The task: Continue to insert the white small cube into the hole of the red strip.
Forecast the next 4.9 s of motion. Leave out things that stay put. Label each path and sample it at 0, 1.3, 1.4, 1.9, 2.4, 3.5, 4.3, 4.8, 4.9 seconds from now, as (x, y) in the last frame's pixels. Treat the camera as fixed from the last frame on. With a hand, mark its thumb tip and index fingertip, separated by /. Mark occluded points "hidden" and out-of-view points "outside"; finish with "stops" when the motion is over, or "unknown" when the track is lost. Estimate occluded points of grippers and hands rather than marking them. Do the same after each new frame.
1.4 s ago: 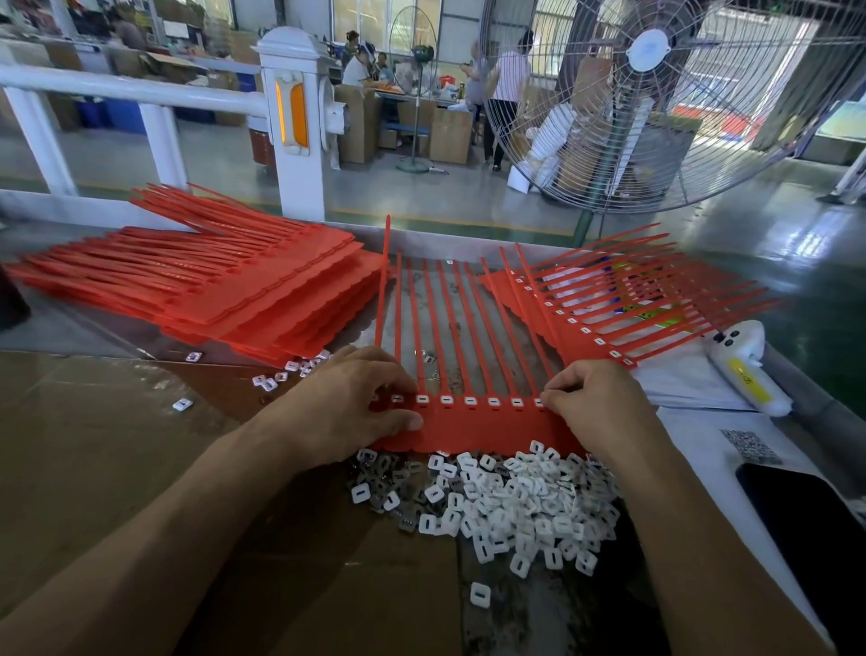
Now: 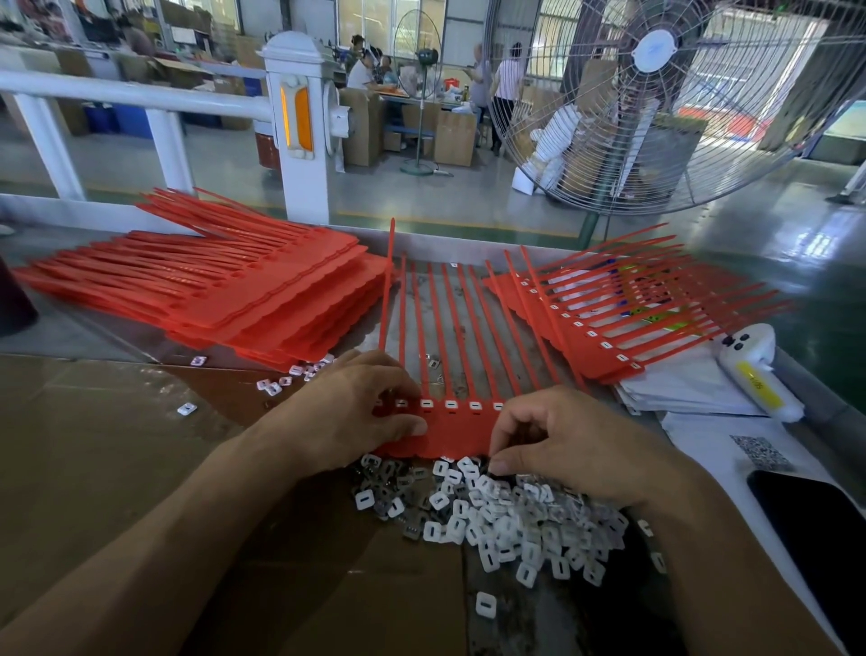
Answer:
right hand: (485, 463)/(491, 457) (565, 394)/(568, 406) (561, 397)/(567, 405) (562, 397)/(573, 406) (520, 433)/(544, 441) (536, 388)/(528, 382) (598, 383)/(598, 403) (589, 391)/(591, 405) (586, 393)/(589, 405)

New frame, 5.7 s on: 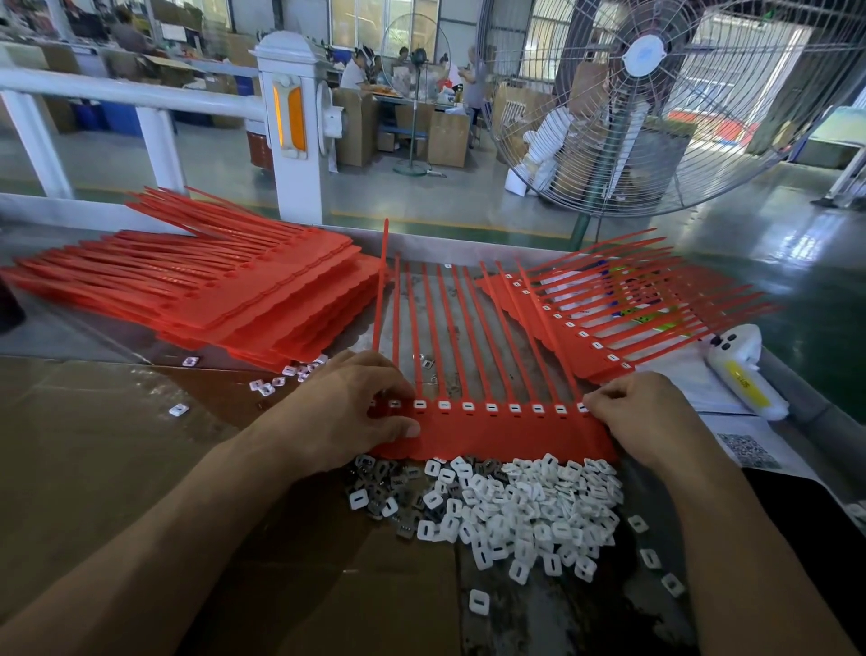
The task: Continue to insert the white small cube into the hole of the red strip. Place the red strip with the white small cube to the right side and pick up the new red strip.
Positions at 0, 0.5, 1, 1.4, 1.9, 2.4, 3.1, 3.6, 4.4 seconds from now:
red plastic seal strip: (474, 415) (473, 413) (482, 400) (478, 404) (493, 362) (486, 368) (541, 299) (581, 314) (579, 313)
small white square insert: (537, 408) (536, 402) (538, 373) (538, 382) (560, 343) (545, 364) (567, 321) (596, 328) (597, 325)
small white square insert: (560, 408) (561, 399) (564, 369) hidden hidden hidden (587, 334) (613, 335) (613, 332)
small white square insert: (582, 407) (584, 395) (587, 379) (589, 366) (617, 335) (604, 363) (623, 350) (633, 343) (632, 340)
left hand: (420, 424)/(421, 386) (419, 425)/(418, 387) (419, 421)/(418, 382) (419, 422)/(415, 388) (415, 375)/(389, 320) (381, 353)/(383, 322) (386, 346)/(378, 314) (388, 349)/(390, 334) (385, 345)/(389, 332)
right hand: (586, 395)/(586, 418) (576, 369)/(572, 390) (576, 349)/(566, 356) (549, 380)/(548, 377) (577, 338)/(575, 321) (556, 362)/(550, 354) (591, 331)/(593, 334) (595, 359)/(597, 344) (600, 363)/(597, 359)

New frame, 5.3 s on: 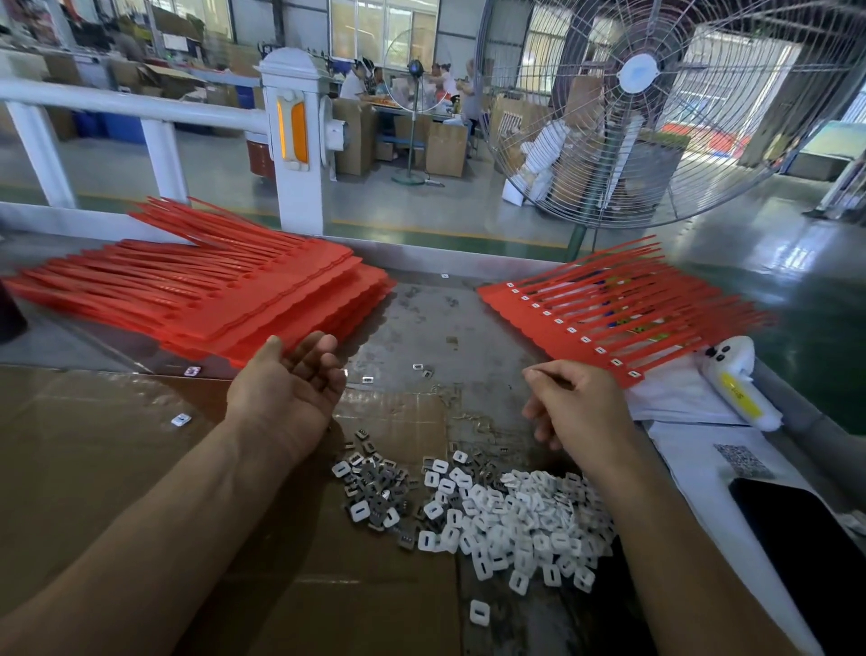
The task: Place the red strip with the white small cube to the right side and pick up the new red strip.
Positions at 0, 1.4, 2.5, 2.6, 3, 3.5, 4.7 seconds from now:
red plastic seal strip: hidden (397, 327) (517, 369) (515, 375) (604, 375) (508, 369) (447, 389)
left hand: (281, 336)/(327, 335) (403, 329)/(452, 362) (441, 381)/(476, 374) (433, 395)/(471, 384) (449, 374)/(498, 381) (450, 381)/(456, 349) (389, 399)/(390, 325)
right hand: (532, 369)/(520, 373) (493, 373)/(483, 377) (578, 336)/(555, 320) (594, 316)/(558, 325) (653, 327)/(637, 309) (569, 343)/(561, 356) (500, 385)/(497, 372)

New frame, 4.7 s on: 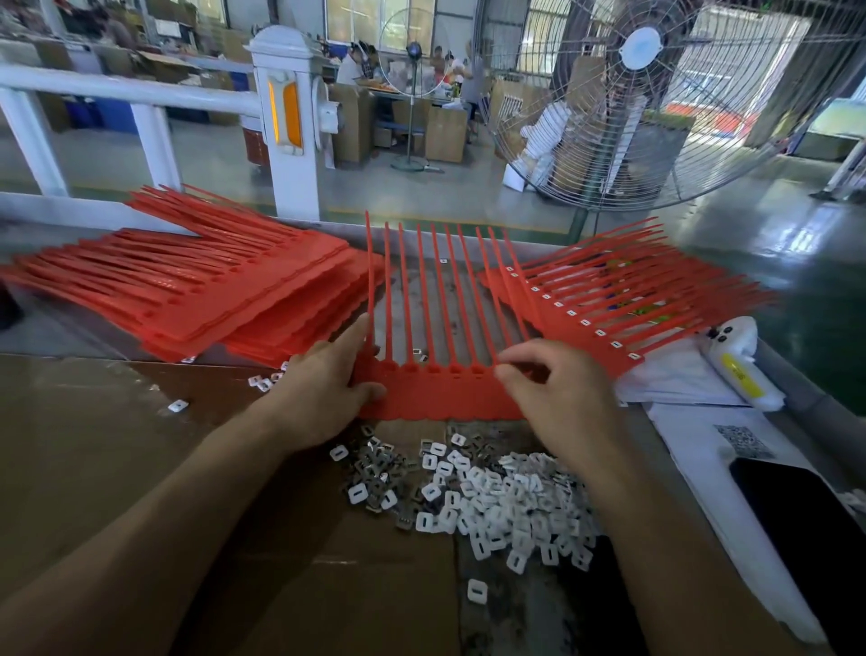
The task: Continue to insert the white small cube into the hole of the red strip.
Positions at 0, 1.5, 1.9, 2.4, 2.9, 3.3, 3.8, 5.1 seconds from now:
red plastic seal strip: (444, 373) (486, 350) (486, 350) (486, 350) (486, 350) (486, 350) (486, 350) (483, 379)
small metal clip: hidden (432, 372) (433, 370) (430, 367) (434, 371) (429, 365) (398, 361) (380, 378)
left hand: (386, 384)/(386, 310) (423, 389)/(436, 369) (429, 379)/(433, 370) (428, 369)/(430, 375) (428, 376)/(435, 370) (427, 374)/(432, 363) (391, 362)/(394, 359) (376, 370)/(384, 367)
right hand: (497, 369)/(494, 356) (433, 370)/(423, 372) (433, 375)/(425, 375) (433, 376)/(426, 370) (436, 373)/(428, 380) (434, 374)/(425, 377) (450, 368)/(438, 367) (443, 374)/(434, 370)

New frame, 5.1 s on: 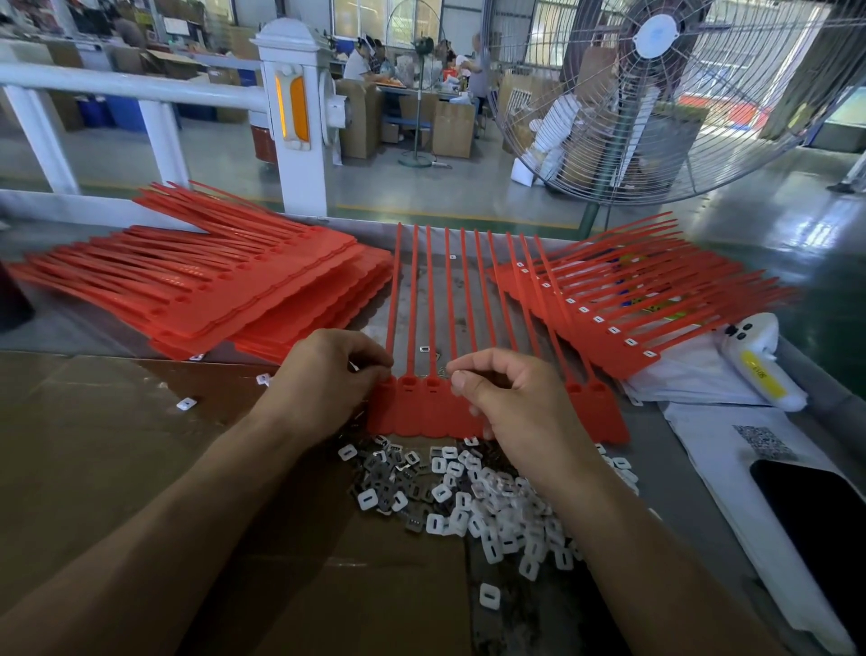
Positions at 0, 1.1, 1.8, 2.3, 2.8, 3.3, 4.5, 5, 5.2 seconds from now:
small metal clip: hidden hidden hidden (429, 363) (428, 354) (429, 358) (413, 378) (406, 385) (405, 385)
small metal clip: hidden hidden hidden hidden hidden hidden (453, 359) (441, 366) (431, 370)
left hand: (386, 366)/(394, 363) (374, 372)/(391, 370) (380, 376)/(392, 375) (423, 374)/(438, 352) (422, 355)/(432, 353) (426, 365)/(433, 350) (413, 374)/(414, 370) (397, 378)/(411, 366) (398, 383)/(412, 369)
right hand: (454, 371)/(445, 367) (435, 360)/(424, 362) (440, 375)/(424, 369) (438, 366)/(431, 351) (432, 352)/(421, 362) (436, 348)/(424, 365) (462, 349)/(454, 363) (450, 358)/(446, 365) (436, 360)/(435, 369)

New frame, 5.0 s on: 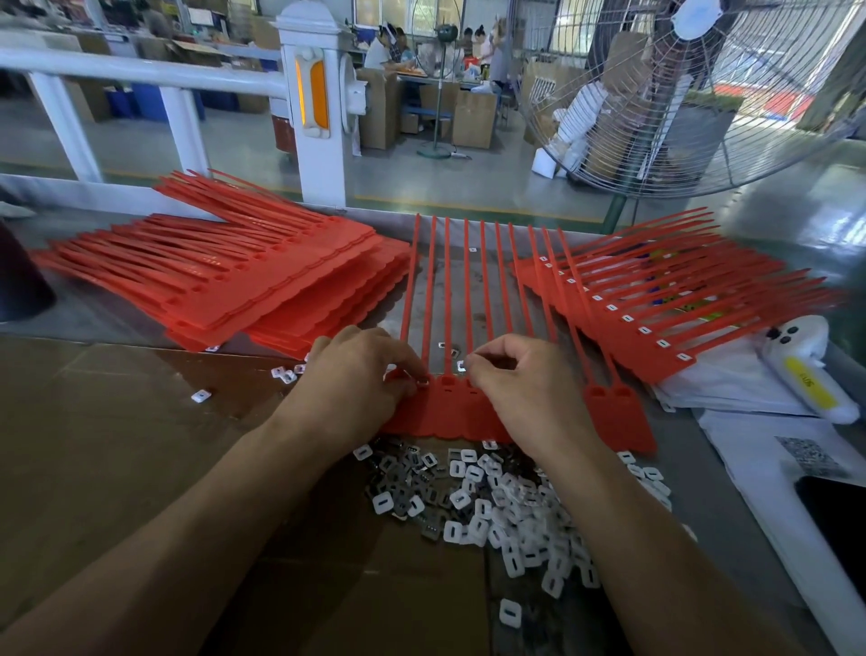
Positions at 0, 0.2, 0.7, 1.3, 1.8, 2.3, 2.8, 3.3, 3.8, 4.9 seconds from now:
small metal clip: (461, 365) (451, 368) (445, 379) stops
small metal clip: hidden hidden hidden hidden hidden (402, 447) (406, 452) (443, 354) (434, 357) (473, 383)
left hand: (414, 375)/(429, 364) (416, 380)/(430, 367) (418, 386)/(417, 360) (417, 382)/(412, 358) (419, 381)/(414, 358) (412, 379)/(412, 358) (413, 380)/(413, 360) (434, 340)/(440, 356) (430, 342)/(432, 366) (405, 370)/(400, 356)
right hand: (471, 356)/(466, 364) (456, 358)/(454, 368) (448, 366)/(447, 371) (461, 370)/(446, 369) (472, 371)/(448, 358) (403, 448)/(401, 434) (409, 455)/(414, 447) (452, 351)/(449, 357) (441, 360)/(438, 352) (473, 379)/(472, 378)

